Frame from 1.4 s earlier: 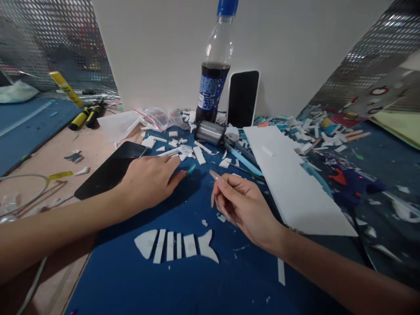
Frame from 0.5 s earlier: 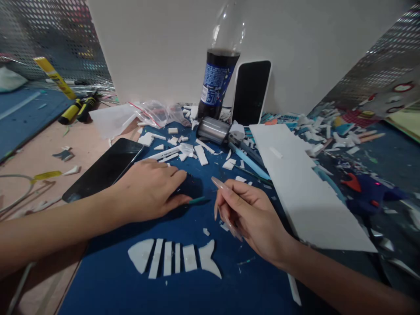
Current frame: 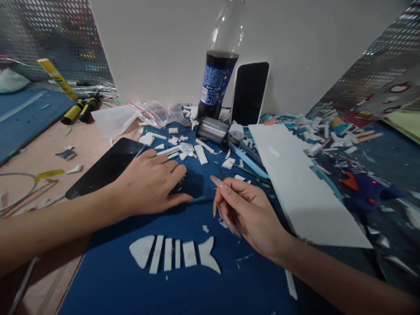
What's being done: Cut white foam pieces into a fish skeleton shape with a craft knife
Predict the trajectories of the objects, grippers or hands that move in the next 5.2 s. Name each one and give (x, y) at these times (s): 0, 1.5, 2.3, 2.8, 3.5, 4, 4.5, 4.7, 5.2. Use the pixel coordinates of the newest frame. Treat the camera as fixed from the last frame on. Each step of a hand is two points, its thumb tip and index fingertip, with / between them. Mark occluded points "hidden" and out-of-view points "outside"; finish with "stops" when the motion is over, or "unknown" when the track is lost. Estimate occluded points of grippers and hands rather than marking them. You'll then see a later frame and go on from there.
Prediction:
thin beading thread: (214, 191) (213, 191) (213, 192) (213, 191) (213, 192) (214, 192) (208, 196) (205, 198) (205, 197)
left hand: (192, 196)/(174, 181) (182, 173)/(179, 172) (179, 171)/(172, 175) (175, 169)/(171, 172) (179, 173)/(172, 179) (199, 173)/(187, 192) (205, 184)/(197, 204) stops
right hand: (216, 181)/(221, 206) (215, 183)/(219, 208) (215, 184)/(220, 207) (216, 183)/(220, 207) (216, 183)/(220, 206) (222, 187)/(218, 207) (217, 198)/(213, 213) (214, 200)/(211, 217) (212, 200)/(211, 218)

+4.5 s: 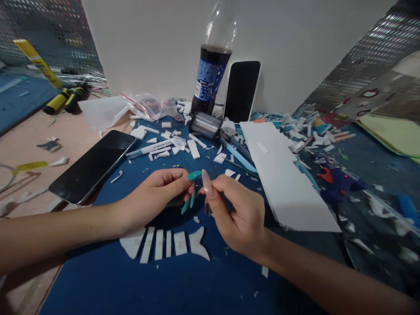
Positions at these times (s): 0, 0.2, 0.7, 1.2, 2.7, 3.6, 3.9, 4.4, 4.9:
thin beading thread: (200, 186) (197, 188) (197, 188) (196, 188) (191, 189) (195, 185) (198, 207) (205, 210) (220, 212)
left hand: (197, 175)/(189, 195) (197, 177)/(189, 196) (198, 178)/(189, 196) (199, 177)/(189, 196) (195, 177)/(189, 196) (169, 176)/(159, 199) (177, 176)/(174, 192) (186, 194)/(189, 205) (168, 167)/(165, 170)
right hand: (209, 188)/(204, 202) (205, 190)/(202, 206) (203, 191)/(202, 207) (202, 191)/(200, 207) (197, 191)/(199, 208) (205, 183)/(202, 208) (223, 154)/(190, 187) (192, 179)/(207, 205) (213, 166)/(213, 185)

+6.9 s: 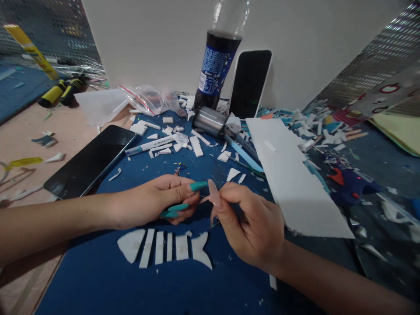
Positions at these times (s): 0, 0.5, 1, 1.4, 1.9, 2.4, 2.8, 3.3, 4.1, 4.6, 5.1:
thin beading thread: (205, 193) (204, 193) (204, 191) (204, 191) (203, 190) (201, 187) (201, 185) (204, 190) (204, 184) stops
left hand: (202, 186)/(189, 206) (204, 187)/(188, 206) (201, 188)/(187, 203) (200, 186)/(188, 204) (199, 184)/(186, 201) (201, 187)/(185, 199) (200, 184)/(186, 197) (200, 186)/(186, 202) stops
right hand: (216, 196)/(216, 211) (215, 196)/(216, 211) (214, 191)/(214, 205) (213, 189)/(213, 204) (210, 189)/(210, 204) (208, 192)/(209, 207) (208, 190)/(209, 204) (209, 185)/(209, 201) (214, 168)/(214, 187) (209, 175)/(212, 194) (209, 172)/(212, 192)

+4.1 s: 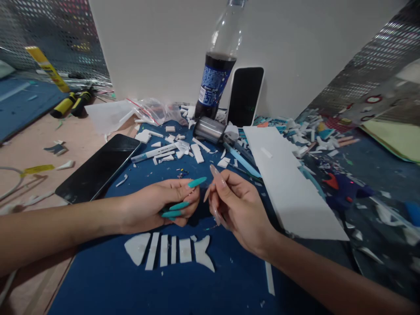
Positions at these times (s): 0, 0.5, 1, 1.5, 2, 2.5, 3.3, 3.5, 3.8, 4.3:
left hand: (201, 189)/(187, 203) (201, 189)/(189, 203) (202, 187)/(188, 205) (202, 188)/(189, 203) (202, 188)/(188, 204) (202, 187)/(189, 205) (201, 188)/(189, 203) (202, 187)/(189, 202) (204, 186)/(190, 202) (200, 180)/(186, 202)
right hand: (214, 174)/(215, 192) (210, 180)/(213, 198) (209, 178)/(213, 196) (207, 181)/(213, 201) (210, 180)/(216, 201) (211, 180)/(215, 200) (209, 182)/(215, 202) (208, 182)/(215, 202) (207, 186)/(213, 206) (204, 184)/(212, 205)

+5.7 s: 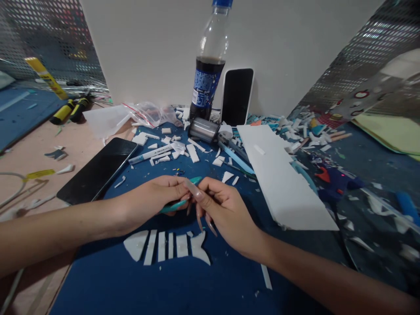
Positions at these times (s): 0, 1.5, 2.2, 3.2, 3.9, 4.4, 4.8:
left hand: (199, 183)/(191, 200) (198, 181)/(189, 202) (197, 182)/(186, 199) (199, 182)/(187, 198) (194, 179)/(186, 198) (195, 176)/(184, 198) (197, 179)/(185, 198)
right hand: (192, 186)/(193, 205) (203, 179)/(207, 198) (202, 180)/(206, 198) (201, 179)/(206, 198) (198, 180)/(203, 199) (197, 180)/(203, 200) (198, 178)/(204, 196)

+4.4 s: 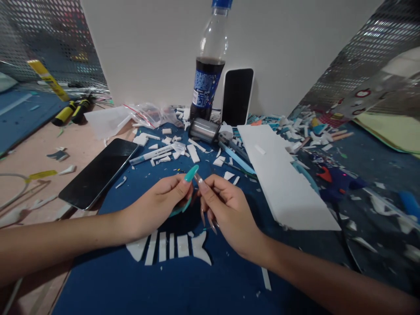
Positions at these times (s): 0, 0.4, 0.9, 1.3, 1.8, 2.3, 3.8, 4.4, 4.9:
thin beading thread: (196, 186) (199, 189) (202, 204) (206, 187) (213, 207) (210, 197) (205, 205) (204, 204) (199, 199)
left hand: (196, 176)/(185, 198) (197, 180)/(186, 198) (190, 171)/(185, 186) (178, 149)/(170, 166) (183, 156)/(177, 171) (188, 167)/(184, 181) (179, 177)/(175, 186) (195, 182)/(185, 200) (193, 183)/(183, 206)
right hand: (198, 180)/(204, 200) (199, 179)/(204, 197) (216, 166)/(199, 192) (200, 164)/(204, 189) (222, 154)/(194, 186) (208, 175)/(202, 186) (213, 170)/(215, 195) (211, 191)/(209, 216) (207, 204)/(209, 229)

